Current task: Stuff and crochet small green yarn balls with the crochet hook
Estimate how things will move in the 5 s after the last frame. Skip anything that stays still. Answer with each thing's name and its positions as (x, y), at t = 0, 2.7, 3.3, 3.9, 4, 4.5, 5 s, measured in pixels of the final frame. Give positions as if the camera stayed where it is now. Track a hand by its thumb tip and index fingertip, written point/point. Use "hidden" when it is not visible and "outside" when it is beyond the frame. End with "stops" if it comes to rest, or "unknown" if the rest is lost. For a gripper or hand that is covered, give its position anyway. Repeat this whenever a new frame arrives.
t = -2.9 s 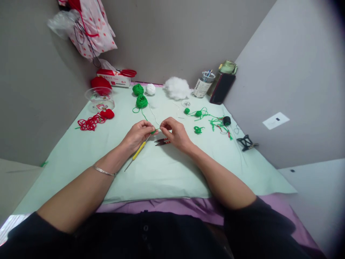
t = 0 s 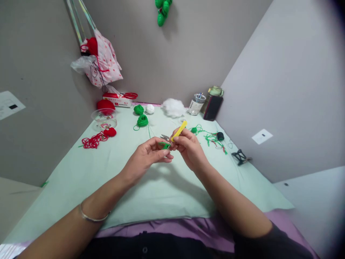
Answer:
yellow-handled crochet hook: (178, 132) (263, 174) (204, 186) (196, 181) stops
small green crochet piece: (165, 145) (249, 170) (180, 175) (175, 170) (175, 169) (175, 169) (175, 173)
hollow green yarn skein: (142, 121) (129, 119) stops
left hand: (170, 150)/(170, 146) (129, 114)/(129, 112) (153, 141)/(160, 174) (177, 168)/(175, 159) (177, 168)/(175, 160) (176, 169)/(173, 155) (175, 171)/(174, 159)
right hand: (173, 139)/(175, 138) (247, 169)/(255, 168) (181, 173)/(185, 173) (178, 170)/(180, 168) (176, 170)/(179, 168) (177, 170)/(178, 168) (177, 172)/(178, 169)

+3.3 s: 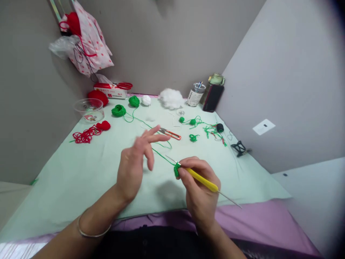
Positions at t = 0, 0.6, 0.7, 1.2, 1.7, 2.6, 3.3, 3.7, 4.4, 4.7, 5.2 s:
yellow-handled crochet hook: (203, 181) (194, 175) (193, 173) (194, 171) (196, 173) (195, 166) (196, 161) (204, 175) (208, 174) (200, 173) (197, 169)
small green crochet piece: (177, 170) (172, 163) (172, 162) (172, 163) (172, 167) (169, 167) (170, 169) (168, 169) (167, 168) (171, 170) (171, 170)
left hand: (144, 134)/(155, 169) (174, 161)/(172, 152) (173, 161)/(172, 153) (173, 163)/(170, 148) (172, 165)/(171, 152) (168, 165)/(168, 154) (170, 165)/(170, 155) (168, 166)/(168, 154) (169, 164)/(171, 154) (175, 169)/(173, 154) (173, 166)/(171, 151)
right hand: (179, 168)/(182, 168) (175, 164)/(177, 162) (173, 163)/(177, 161) (174, 164)/(175, 161) (174, 166)/(174, 163) (184, 162)/(178, 164) (187, 160)/(180, 163) (185, 172)/(175, 169) (190, 170)/(182, 166) (180, 169)/(172, 165) (183, 166)/(177, 163)

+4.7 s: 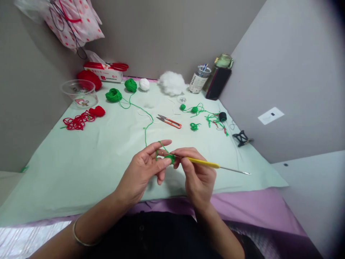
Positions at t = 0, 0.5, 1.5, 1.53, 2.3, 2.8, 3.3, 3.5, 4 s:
yellow-handled crochet hook: (203, 163) (200, 158) (198, 159) (197, 160) (208, 160) (208, 172) (191, 182) (206, 161) (203, 156)
right hand: (180, 158)/(172, 154) (184, 155)/(178, 152) (182, 156)/(175, 154) (182, 156)/(175, 154) (191, 158)/(181, 158) (186, 163)/(178, 157) (177, 165)/(170, 159) (188, 156)/(180, 155) (187, 154)/(181, 152)

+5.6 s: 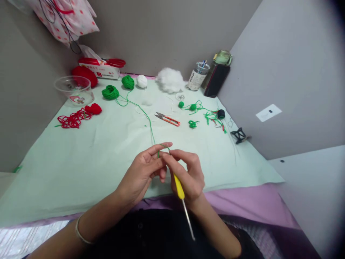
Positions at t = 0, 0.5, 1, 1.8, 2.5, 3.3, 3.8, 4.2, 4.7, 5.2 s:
yellow-handled crochet hook: (178, 186) (203, 154) (205, 174) (196, 168) (202, 151) (207, 158) (207, 165) (202, 153) (205, 172) (207, 158)
right hand: (172, 164)/(164, 157) (185, 152)/(178, 150) (184, 164)/(174, 162) (177, 160)/(169, 156) (190, 150)/(181, 151) (189, 156)/(180, 154) (184, 157)/(177, 153) (187, 152)/(179, 151) (183, 165)/(172, 162) (191, 155)/(181, 155)

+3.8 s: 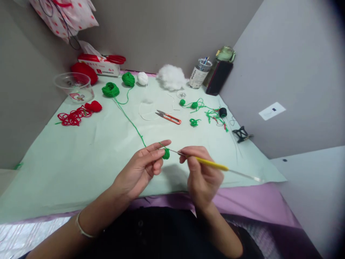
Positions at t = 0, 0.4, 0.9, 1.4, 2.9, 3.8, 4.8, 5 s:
yellow-handled crochet hook: (209, 163) (204, 152) (206, 170) (209, 156) (184, 188) (199, 158) (204, 172) (202, 160)
right hand: (185, 156)/(178, 151) (188, 150)/(180, 149) (184, 163)/(173, 161) (192, 153)/(182, 153) (173, 164)/(164, 160) (183, 153)/(176, 152) (182, 161)/(174, 156) (184, 154)/(175, 152)

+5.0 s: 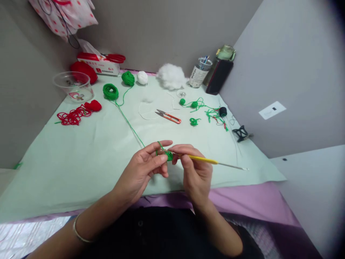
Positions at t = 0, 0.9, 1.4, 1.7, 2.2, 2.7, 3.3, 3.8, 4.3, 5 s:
yellow-handled crochet hook: (202, 159) (202, 148) (200, 146) (204, 153) (208, 170) (200, 157) (198, 158) (203, 153) (202, 154) (190, 188)
right hand: (184, 153)/(175, 151) (191, 146)/(180, 150) (192, 145)/(183, 150) (187, 151)/(179, 150) (184, 162)/(173, 159) (184, 153)/(176, 153) (182, 152)/(174, 151) (189, 150)/(181, 151) (185, 152)/(177, 151) (172, 166)/(163, 162)

